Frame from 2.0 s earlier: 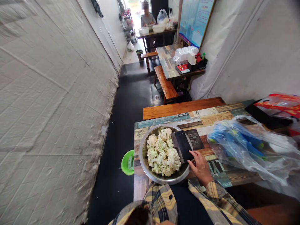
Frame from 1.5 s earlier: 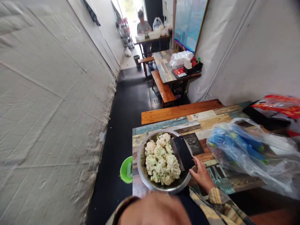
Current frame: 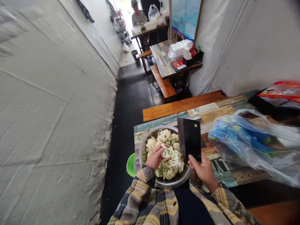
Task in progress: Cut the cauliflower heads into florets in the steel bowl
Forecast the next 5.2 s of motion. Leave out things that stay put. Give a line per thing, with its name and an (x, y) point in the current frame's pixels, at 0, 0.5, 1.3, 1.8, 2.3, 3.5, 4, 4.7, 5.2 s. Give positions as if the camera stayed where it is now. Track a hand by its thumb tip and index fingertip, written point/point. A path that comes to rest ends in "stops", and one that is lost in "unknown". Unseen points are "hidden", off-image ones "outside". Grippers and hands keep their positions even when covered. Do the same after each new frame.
black cleaver with wooden handle: (190, 143) (168, 178) (183, 162) (186, 156) (185, 157) (168, 185) (171, 181) (182, 159) (186, 156)
cauliflower piece: (165, 151) (165, 158) (163, 170) hidden hidden hidden hidden hidden hidden
left hand: (165, 148)/(169, 147) (163, 170)/(164, 169) (165, 171)/(165, 171) (159, 151)/(160, 147) (161, 149)/(162, 147) unknown
right hand: (189, 156)/(190, 159) (189, 185)/(174, 169) (191, 173)/(188, 169) (189, 169)/(190, 173) (188, 168)/(189, 172) (192, 190)/(176, 174) (191, 186)/(179, 172) (192, 173)/(188, 167) (188, 170)/(189, 173)

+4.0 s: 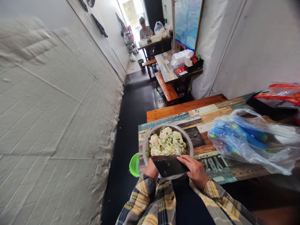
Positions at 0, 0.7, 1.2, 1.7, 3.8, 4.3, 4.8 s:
black cleaver with wooden handle: (171, 166) (182, 149) (185, 146) (179, 146) (165, 170) (167, 169) (172, 162)
left hand: (163, 154)/(164, 151) (165, 156)/(162, 150) (164, 142)/(162, 138) (158, 142)/(156, 134) unknown
right hand: (189, 171)/(178, 159) (190, 160)/(187, 157) (186, 156)/(187, 161) (182, 155)/(182, 160) (187, 171)/(173, 159) (185, 169)/(173, 157) (182, 170)/(179, 156)

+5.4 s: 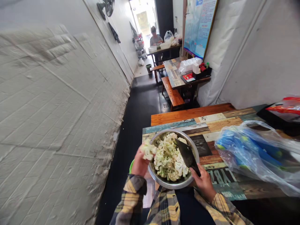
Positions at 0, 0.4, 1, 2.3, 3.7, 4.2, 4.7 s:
black cleaver with wooden handle: (188, 156) (194, 154) (191, 153) (192, 153) (176, 174) (175, 174) (181, 162)
left hand: (146, 152)/(147, 143) (154, 148)/(153, 144) (167, 153)/(170, 147) (162, 145)/(160, 142) unknown
right hand: (191, 169)/(190, 167) (191, 166)/(193, 174) (188, 163)/(190, 170) (189, 163)/(191, 170) (198, 179)/(186, 165) (197, 180)/(185, 164) (196, 174)/(190, 166)

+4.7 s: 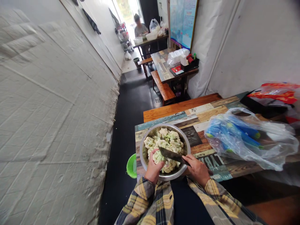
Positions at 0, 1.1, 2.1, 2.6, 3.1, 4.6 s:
black cleaver with wooden handle: (172, 156) (183, 147) (183, 146) (183, 148) (168, 167) (188, 145)
cauliflower piece: hidden hidden (160, 129) (158, 148) hidden hidden
right hand: (187, 164)/(181, 158) (181, 157)/(184, 165) (181, 154)/(183, 159) (183, 159)/(184, 161) (190, 167)/(176, 158) (185, 155)/(186, 161)

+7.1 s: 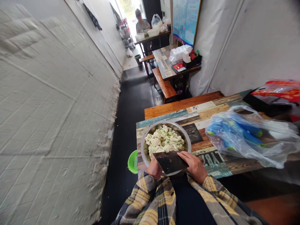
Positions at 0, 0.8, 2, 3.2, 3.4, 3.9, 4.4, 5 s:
black cleaver with wooden handle: (172, 161) (188, 141) (192, 130) (207, 141) (210, 144) (210, 146) (196, 141) (173, 162)
cauliflower piece: hidden (160, 149) (155, 143) hidden hidden hidden hidden hidden
cauliflower piece: hidden hidden hidden hidden hidden (167, 143) (163, 155) (165, 154)
right hand: (187, 163)/(178, 154) (186, 152)/(185, 153) (187, 138)/(187, 138) (199, 149)/(200, 148) (203, 152)/(204, 153) (202, 154)/(202, 154) (191, 154)/(190, 159) (189, 168)/(180, 158)

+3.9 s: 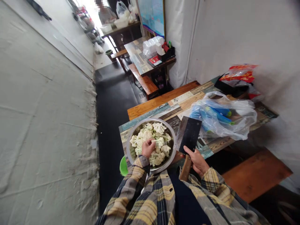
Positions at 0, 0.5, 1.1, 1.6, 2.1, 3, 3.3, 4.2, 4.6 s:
black cleaver with wooden handle: (189, 137) (176, 136) (159, 162) (157, 167) (162, 162) (174, 144) (176, 143) (157, 156) (155, 164)
cauliflower piece: (151, 143) (148, 157) (148, 157) (149, 156) hidden hidden hidden hidden hidden
left hand: (156, 141)/(155, 141) (144, 152)/(145, 148) (153, 156)/(154, 150) (152, 163)/(155, 155) unknown
right hand: (183, 147)/(184, 146) (173, 149)/(174, 154) (174, 163)/(165, 156) (172, 165)/(164, 156) (177, 162)/(169, 155) (176, 155)/(178, 161) (177, 154)/(179, 162) (171, 162)/(164, 156) (172, 163)/(162, 155)

